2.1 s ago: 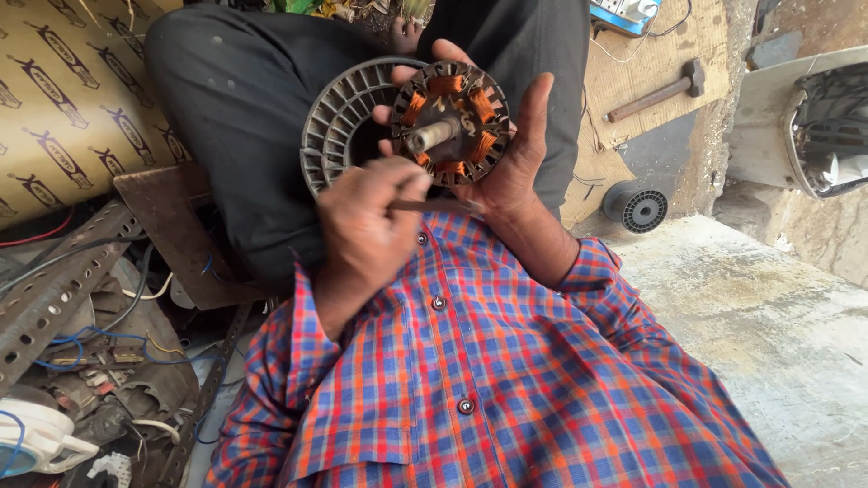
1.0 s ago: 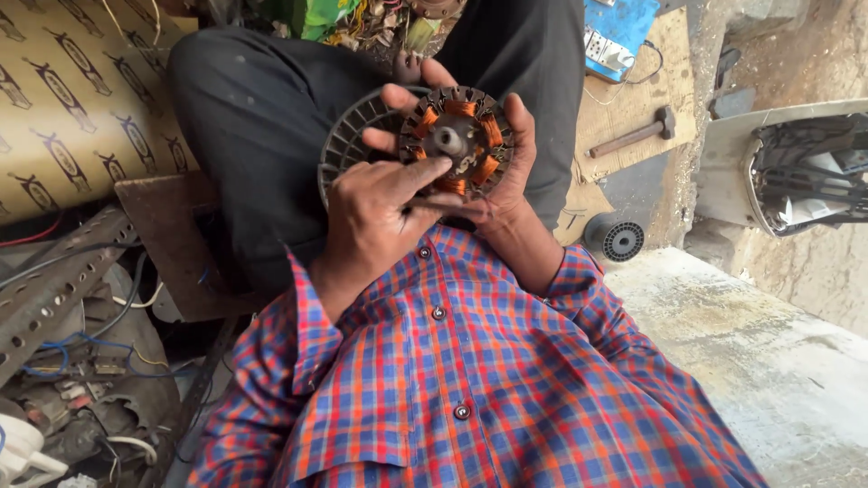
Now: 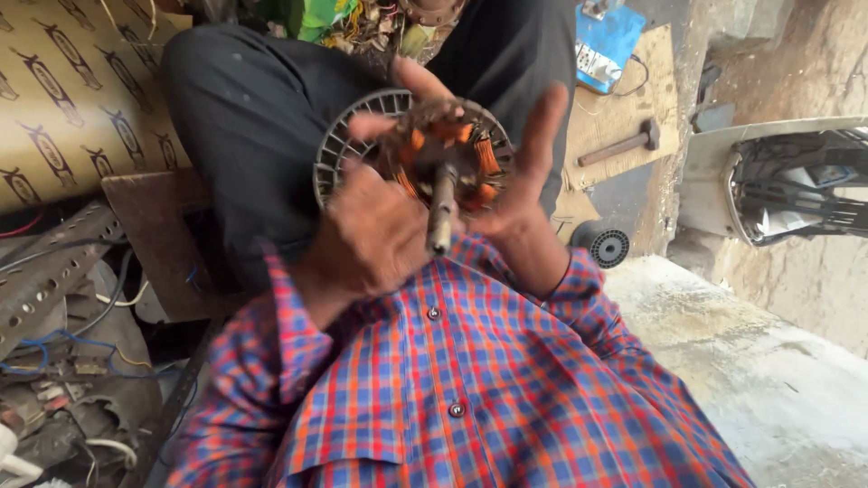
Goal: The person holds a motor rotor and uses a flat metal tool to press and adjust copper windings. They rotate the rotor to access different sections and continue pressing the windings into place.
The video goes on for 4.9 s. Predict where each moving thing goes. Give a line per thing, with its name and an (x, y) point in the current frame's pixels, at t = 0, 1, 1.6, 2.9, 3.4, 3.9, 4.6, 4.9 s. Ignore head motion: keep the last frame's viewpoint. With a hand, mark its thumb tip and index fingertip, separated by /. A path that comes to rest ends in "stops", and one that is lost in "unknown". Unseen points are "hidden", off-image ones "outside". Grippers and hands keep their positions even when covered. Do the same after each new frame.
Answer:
motor rotor with copper windings: (445, 160) (425, 162) (433, 142) (424, 143) (419, 132) (435, 167) (406, 176) (410, 186)
flat metal tool: hidden (432, 239) hidden (439, 188) (446, 165) (378, 125) (377, 68) (383, 64)
left hand: (441, 216)/(444, 198) (430, 222)/(429, 202) (425, 213)/(419, 189) (455, 179)/(438, 170) (447, 165)/(430, 160) (357, 154)/(372, 135) (381, 94)/(406, 103) (388, 84)/(413, 102)
right hand: (549, 92)/(420, 76) (503, 83)/(392, 83) (512, 91)/(401, 66) (481, 122)/(418, 80) (469, 128)/(422, 72) (496, 98)/(404, 113) (410, 234)/(435, 168) (396, 214)/(390, 195)

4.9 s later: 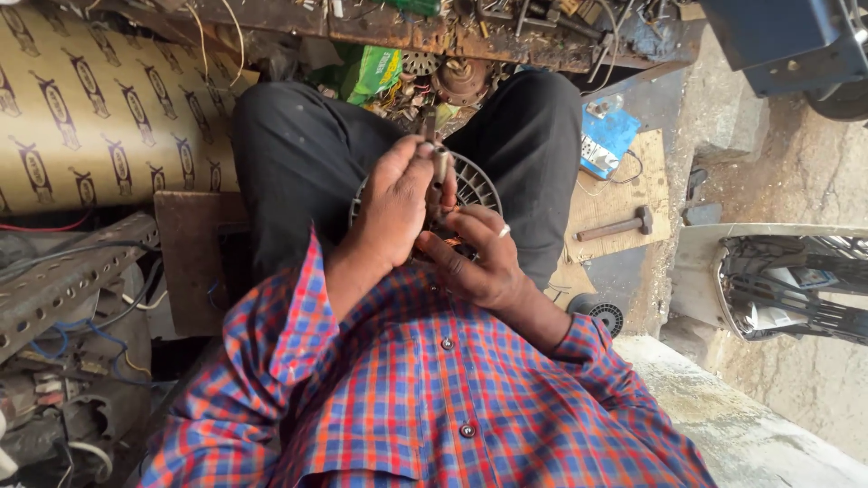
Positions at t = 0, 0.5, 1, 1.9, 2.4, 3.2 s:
motor rotor with copper windings: (438, 228) (433, 235) (437, 232) (441, 214) (450, 214) (450, 218)
right hand: (420, 253)/(420, 233) (433, 243)/(448, 214) (453, 261)/(491, 213) (462, 231)/(474, 207) (456, 195)/(429, 189) (476, 180)/(473, 163)

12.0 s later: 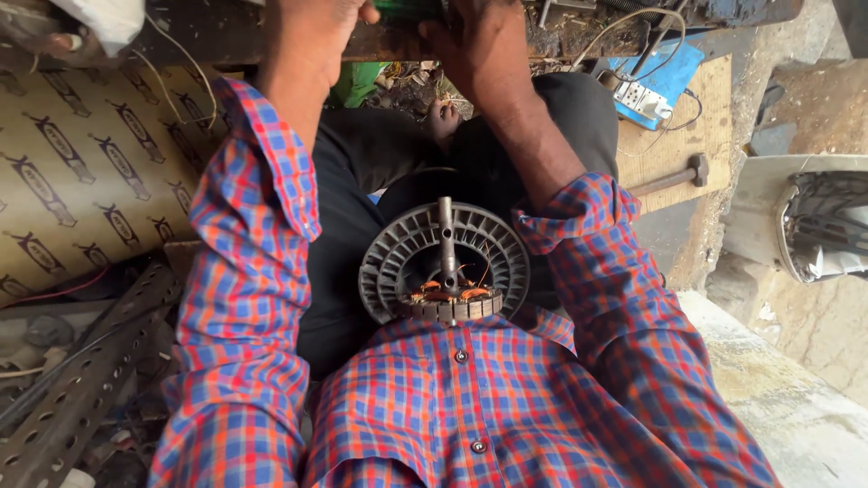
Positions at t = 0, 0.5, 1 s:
small tan paper piece: hidden (434, 39) (477, 193)

